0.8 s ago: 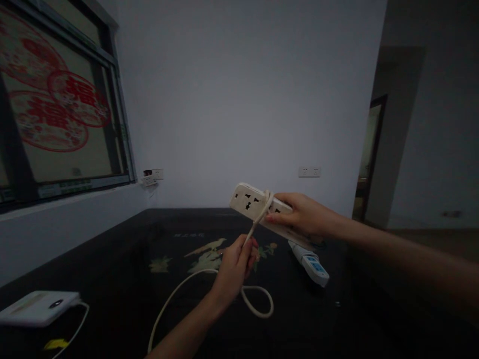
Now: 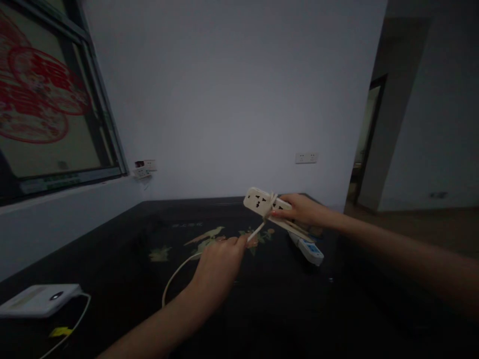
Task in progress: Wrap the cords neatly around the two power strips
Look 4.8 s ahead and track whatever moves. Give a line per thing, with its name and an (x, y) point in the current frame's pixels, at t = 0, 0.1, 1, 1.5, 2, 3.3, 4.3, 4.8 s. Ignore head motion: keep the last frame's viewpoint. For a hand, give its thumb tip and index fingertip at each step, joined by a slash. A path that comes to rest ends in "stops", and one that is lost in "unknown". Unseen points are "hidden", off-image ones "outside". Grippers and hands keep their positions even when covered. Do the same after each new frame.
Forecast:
cream power strip with cord: (275, 210) (276, 217) (259, 274) (257, 287) (256, 316) (262, 298) (265, 296) (263, 290)
left hand: (241, 247)/(244, 248) (242, 249)/(246, 252) (252, 269)/(248, 270) (251, 284)/(244, 277) (248, 285)/(235, 277) (240, 270)/(249, 265) unknown
right hand: (270, 214)/(274, 213) (270, 221)/(274, 218) (260, 288)/(257, 256) (258, 308)/(260, 277) outside/(250, 306) (273, 289)/(256, 272) (276, 312)/(258, 256) (270, 311)/(254, 254)

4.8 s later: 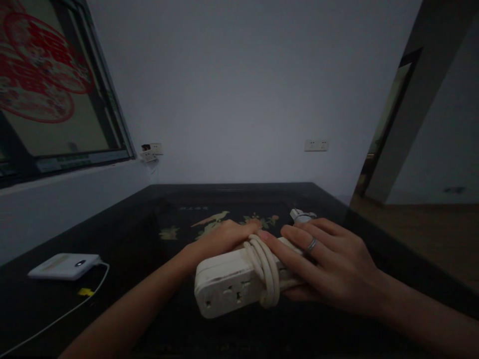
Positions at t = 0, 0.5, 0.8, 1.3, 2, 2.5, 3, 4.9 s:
cream power strip with cord: (271, 269) (292, 220) (293, 191) (310, 168) (291, 217) (271, 256) (271, 275) (292, 234)
left hand: (258, 245)/(255, 246) (268, 239)/(272, 228) (259, 222)/(261, 224) (251, 226)/(252, 225) (253, 218)/(254, 219) (247, 226)/(253, 231) (260, 232)/(255, 233) unknown
right hand: (279, 288)/(264, 235) (286, 235)/(280, 193) (289, 205)/(292, 174) (305, 180)/(314, 164) (283, 224)/(291, 212) (279, 273)/(269, 240) (279, 272)/(267, 255) (285, 245)/(283, 192)

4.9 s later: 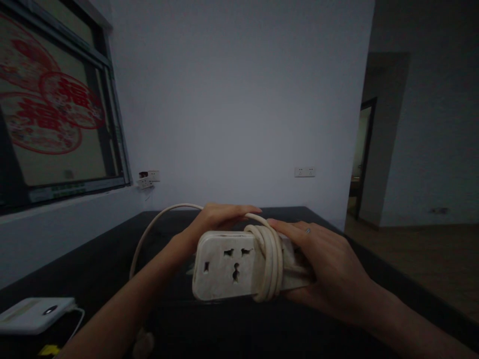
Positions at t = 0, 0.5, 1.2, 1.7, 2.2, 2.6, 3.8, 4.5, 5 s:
cream power strip with cord: (278, 263) (281, 239) (270, 198) (273, 203) (261, 225) (257, 235) (245, 239) (263, 222) (295, 196)
right hand: (274, 275)/(268, 225) (275, 249)/(266, 194) (262, 217)/(265, 176) (265, 223)/(269, 179) (257, 246)/(257, 199) (255, 258)/(250, 209) (254, 277)/(252, 219) (270, 243)/(269, 214) (299, 212)/(302, 194)

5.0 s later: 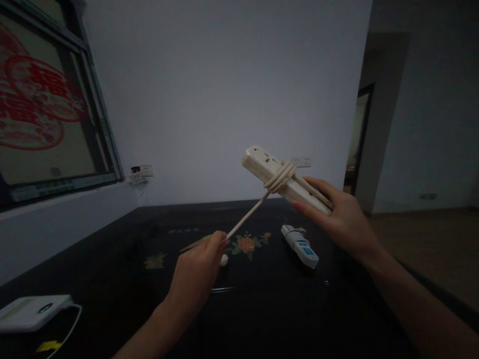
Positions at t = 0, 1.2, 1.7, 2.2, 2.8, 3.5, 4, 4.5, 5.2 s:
cream power strip with cord: (289, 184) (258, 254) (249, 282) (246, 293) (235, 305) (252, 328) (280, 309) (275, 215) (261, 189)
left hand: (225, 243)/(225, 245) (241, 245)/(233, 243) (245, 267)/(241, 262) (241, 277)/(239, 273) (241, 235)/(243, 246) (218, 229)/(231, 227) unknown
right hand: (292, 200)/(296, 182) (264, 267)/(262, 246) (267, 300)/(255, 259) (267, 297)/(248, 269) (259, 319)/(241, 264) (286, 335)/(256, 285) (300, 318)/(276, 247) (276, 240)/(273, 188) (265, 203)/(268, 179)

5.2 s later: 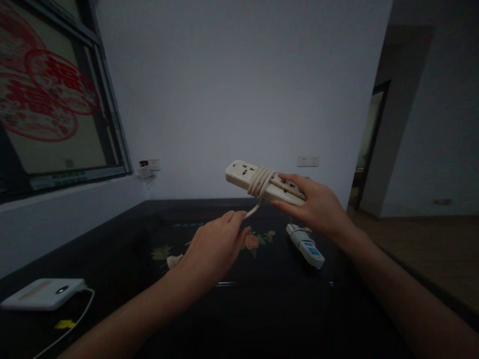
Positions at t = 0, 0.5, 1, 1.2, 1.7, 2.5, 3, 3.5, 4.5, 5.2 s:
cream power strip with cord: (271, 186) (265, 205) (263, 222) (262, 223) (256, 266) (255, 301) (250, 295) (259, 241) (260, 229) (253, 242)
left hand: (246, 227)/(245, 222) (242, 224)/(235, 228) (240, 229)/(234, 232) (240, 230)/(235, 231) (250, 267)/(243, 260) (258, 242)/(241, 248) (247, 236)/(242, 256) unknown
right hand: (275, 201)/(278, 176) (269, 215)/(271, 198) (270, 235)/(268, 214) (269, 237)/(268, 216) (272, 284)/(257, 247) (274, 311)/(256, 272) (271, 302)/(249, 270) (271, 256)/(262, 219) (266, 242)/(265, 214) (262, 258)/(257, 230)

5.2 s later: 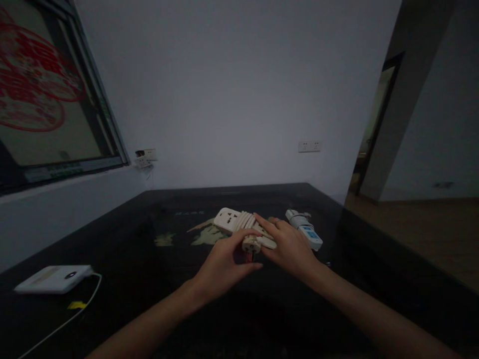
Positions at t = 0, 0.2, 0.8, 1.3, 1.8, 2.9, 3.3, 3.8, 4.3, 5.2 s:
cream power strip with cord: (251, 227) (249, 227) (241, 232) (243, 238) (253, 231) (242, 260) (244, 275) (253, 267) (258, 271) (255, 290)
left hand: (257, 264)/(259, 237) (254, 255)/(257, 237) (242, 255)/(229, 236) (235, 260)/(241, 260) (231, 268)/(239, 263) (236, 273)/(244, 245) (235, 303)/(250, 238) (261, 276)/(256, 251) (269, 296)/(252, 255) (267, 314)/(240, 260)
right hand: (260, 242)/(255, 216) (257, 242)/(254, 215) (246, 247)/(247, 218) (249, 253)/(248, 223) (259, 242)/(255, 220) (250, 274)/(245, 241) (254, 289)/(240, 253) (267, 293)/(262, 280) (262, 277)/(274, 280) (281, 280)/(297, 274)

